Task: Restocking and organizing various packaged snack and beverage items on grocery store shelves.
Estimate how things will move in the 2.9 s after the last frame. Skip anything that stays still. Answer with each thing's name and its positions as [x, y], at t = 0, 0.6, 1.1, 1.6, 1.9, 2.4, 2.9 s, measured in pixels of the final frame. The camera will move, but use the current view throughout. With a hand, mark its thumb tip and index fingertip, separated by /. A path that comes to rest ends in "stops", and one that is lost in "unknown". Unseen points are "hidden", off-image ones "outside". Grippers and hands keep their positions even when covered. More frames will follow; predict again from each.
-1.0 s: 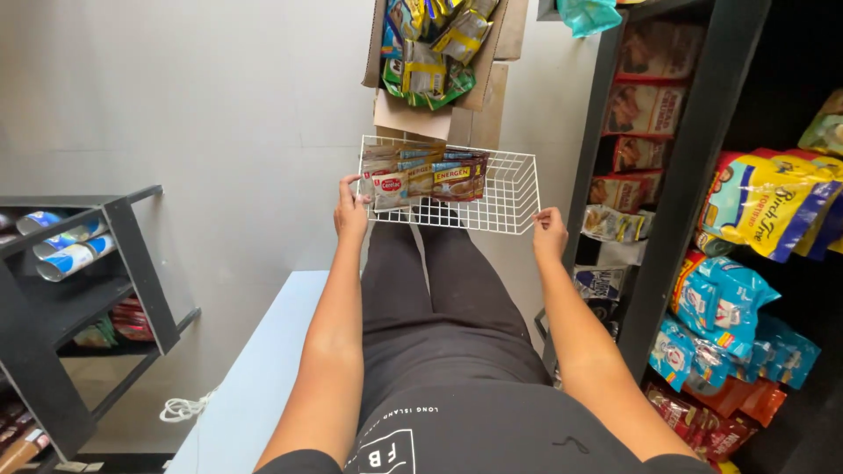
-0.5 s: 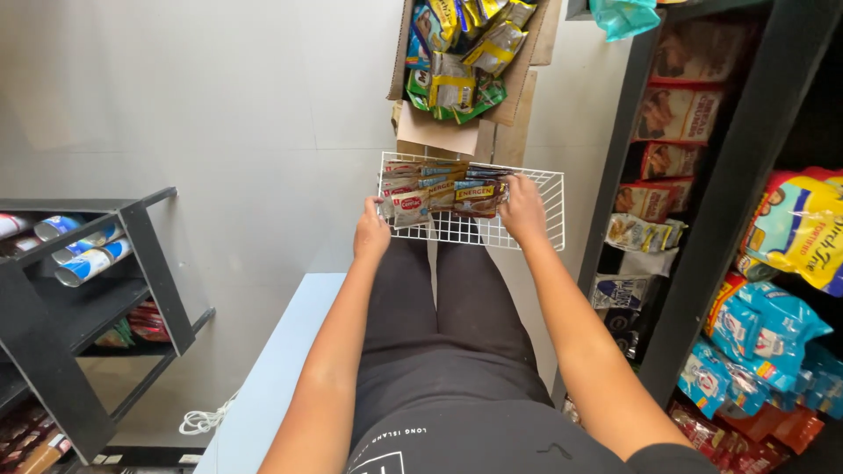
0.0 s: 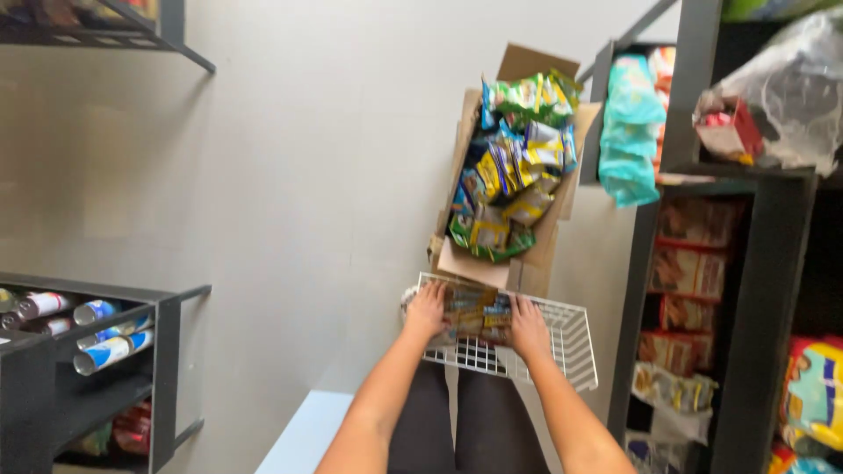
white wire basket: [503, 330] [503, 330] [503, 330] [503, 330] [495, 329] [490, 315] [497, 303]
bunch of brown Energen sachets: [498, 319] [506, 324] [504, 325] [539, 313] [564, 241] [512, 181] [505, 199]
bunch of gold and white sachets: [456, 313] [464, 319] [462, 314] [463, 311] [464, 317] [477, 318] [476, 305]
left hand: [446, 328]/[443, 281] [446, 315]/[449, 297] [438, 309]/[457, 300] [446, 313]/[455, 310] [448, 319]/[457, 315] [454, 302]/[465, 290] [439, 284]/[443, 269]
right hand: [506, 331]/[513, 294] [509, 336]/[515, 303] [504, 337]/[498, 311] [537, 319]/[547, 294] [551, 249]/[564, 231] [506, 200]/[497, 171] [498, 243]/[489, 189]

